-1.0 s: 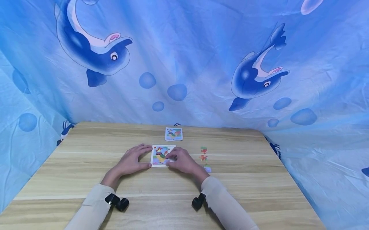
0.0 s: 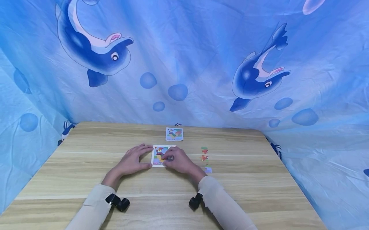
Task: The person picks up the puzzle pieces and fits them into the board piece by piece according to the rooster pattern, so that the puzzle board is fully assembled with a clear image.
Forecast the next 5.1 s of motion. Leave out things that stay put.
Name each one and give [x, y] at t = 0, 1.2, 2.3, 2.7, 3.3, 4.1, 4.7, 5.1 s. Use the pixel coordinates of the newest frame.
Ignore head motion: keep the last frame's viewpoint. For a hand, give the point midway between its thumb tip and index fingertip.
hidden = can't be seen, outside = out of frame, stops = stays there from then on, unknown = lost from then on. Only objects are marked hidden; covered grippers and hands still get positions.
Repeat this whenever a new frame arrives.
green and red puzzle piece: [205, 150] [205, 150] [205, 150] [205, 150] [205, 150] [202, 149] [187, 149] [177, 150]
right hand: [158, 163] [169, 159] [204, 150] [204, 151] [203, 151] [199, 150] [184, 150] [175, 151]

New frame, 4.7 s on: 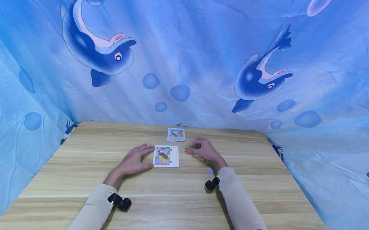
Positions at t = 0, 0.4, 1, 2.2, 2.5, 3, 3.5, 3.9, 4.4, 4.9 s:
green and red puzzle piece: [189, 149] [179, 150] [174, 150] stops
right hand: [186, 150] [177, 151] [172, 151] [169, 151] [169, 151] [185, 150] [205, 157] [206, 160] [206, 160] [203, 158]

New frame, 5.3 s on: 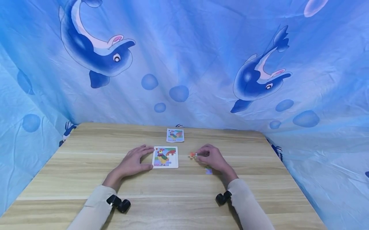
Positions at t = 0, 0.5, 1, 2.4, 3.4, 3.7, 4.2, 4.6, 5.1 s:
orange and green puzzle piece: [193, 156] [180, 156] [173, 155] stops
right hand: [193, 157] [179, 157] [172, 157] [166, 157] [201, 167] [208, 172] [208, 173] [208, 173] [201, 170]

